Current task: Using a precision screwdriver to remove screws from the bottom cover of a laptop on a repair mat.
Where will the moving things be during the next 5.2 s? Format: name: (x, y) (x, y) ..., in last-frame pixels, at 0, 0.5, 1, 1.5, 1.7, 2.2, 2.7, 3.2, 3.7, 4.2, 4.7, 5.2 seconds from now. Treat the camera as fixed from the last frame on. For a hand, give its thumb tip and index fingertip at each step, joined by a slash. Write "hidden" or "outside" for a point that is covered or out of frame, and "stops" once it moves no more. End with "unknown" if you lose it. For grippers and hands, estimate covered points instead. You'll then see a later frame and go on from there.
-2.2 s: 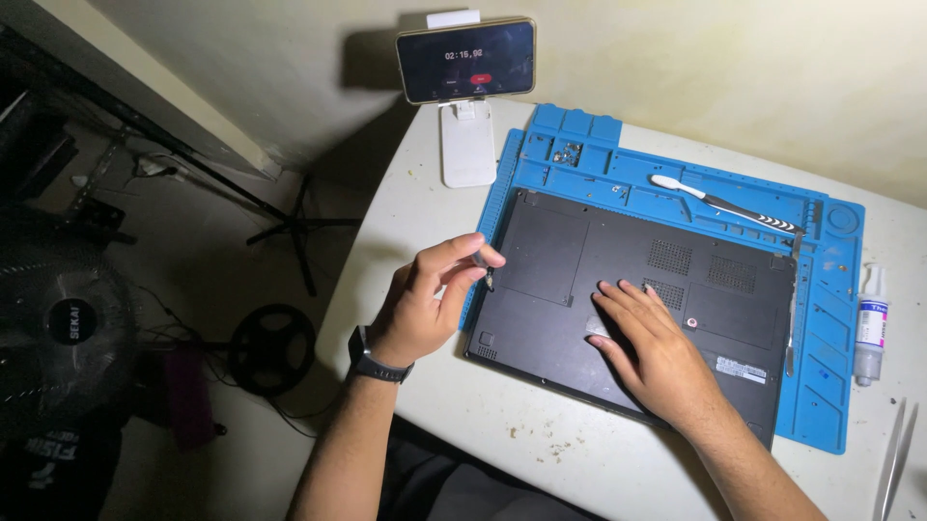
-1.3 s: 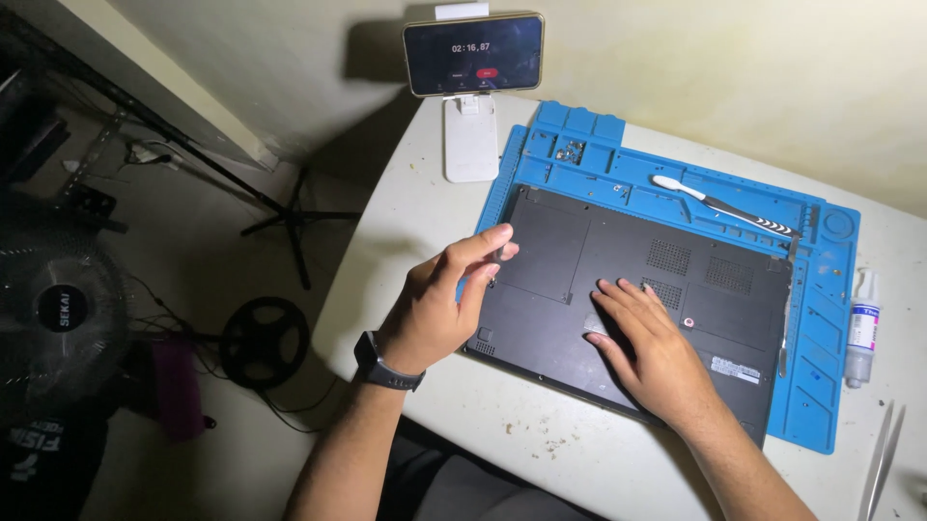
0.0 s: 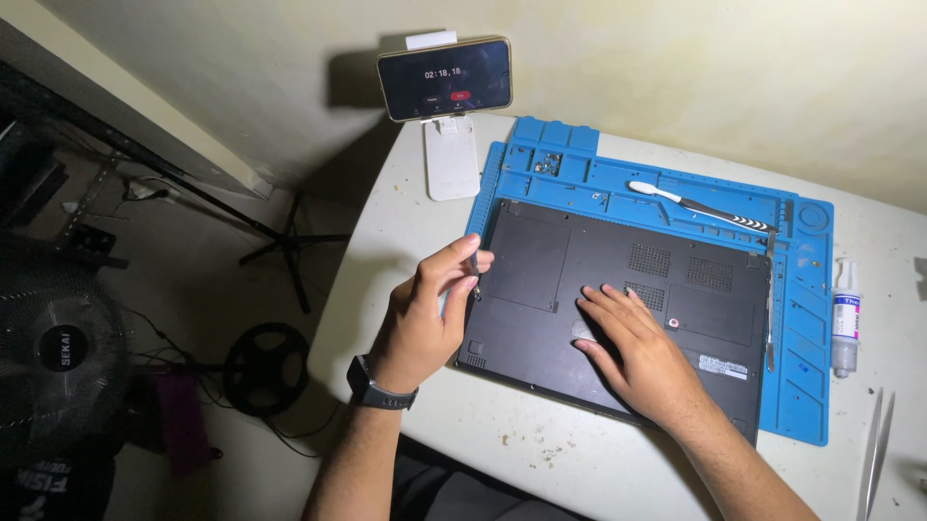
left hand: (469, 278)/(472, 238) (483, 279)/(468, 237) (481, 278)/(468, 236) (481, 278)/(467, 238) (491, 280)/(474, 236) (484, 281)/(478, 242) (484, 284)/(481, 248) (484, 281)/(484, 240) (478, 279)/(485, 239) stops

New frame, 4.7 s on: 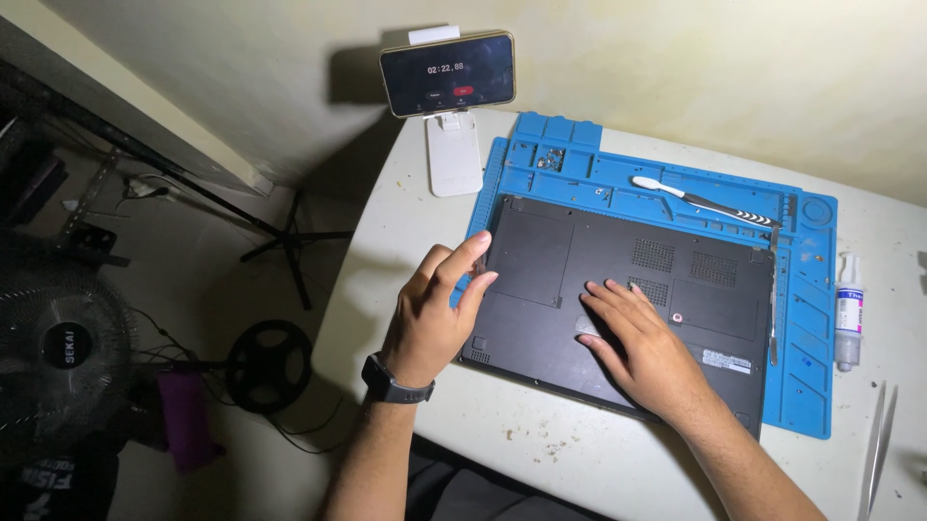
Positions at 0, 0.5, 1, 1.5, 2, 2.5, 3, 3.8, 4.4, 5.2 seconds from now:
precision screwdriver with blue cap: (479, 265) (477, 266) (445, 261) (523, 278) (540, 283) (558, 292) (588, 258) (556, 219) (548, 221) (517, 194)
tiny laptop screw: hidden hidden (537, 292) (618, 315) (623, 318) hidden hidden hidden hidden hidden
left hand: (487, 279)/(484, 235) (482, 279)/(477, 238) (451, 260)/(362, 222) (517, 268)/(438, 233) (539, 277)/(465, 241) (563, 286)/(492, 247) (596, 255)/(534, 197) (557, 215)/(498, 172) (553, 214)/(500, 166) (507, 183)/(451, 150)
right hand: (579, 339)/(581, 299) (581, 338)/(581, 299) (584, 336)/(585, 301) (617, 324)/(619, 324) (625, 323)/(626, 323) (620, 322)/(616, 320) (626, 312)/(639, 287) (584, 237)/(588, 235) (580, 241)/(578, 232) (584, 221)/(583, 218)

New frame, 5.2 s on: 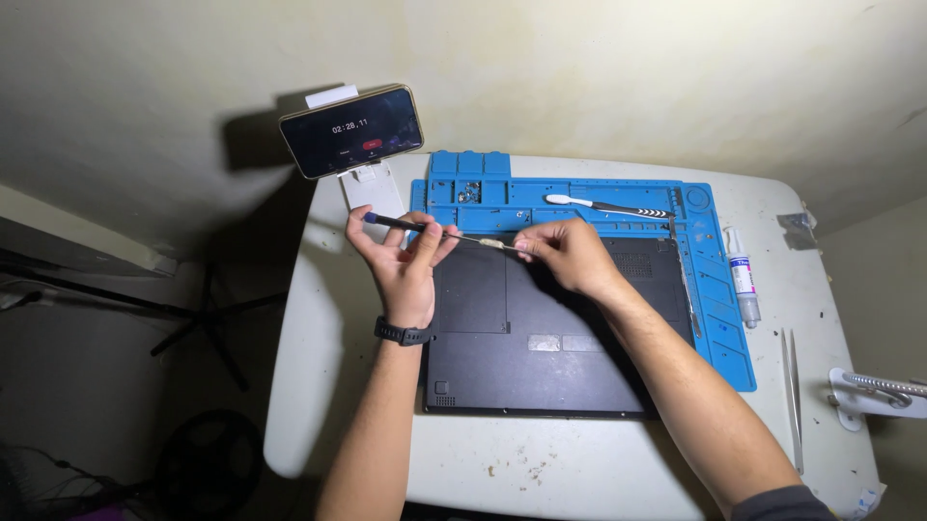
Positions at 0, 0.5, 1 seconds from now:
precision screwdriver with blue cap: (446, 234) (431, 227) (424, 225)
left hand: (434, 227)/(371, 204) (416, 219)/(355, 209) (407, 220)/(356, 215)
right hand: (513, 246)/(511, 243) (489, 194)/(487, 190) (489, 196)/(489, 195)

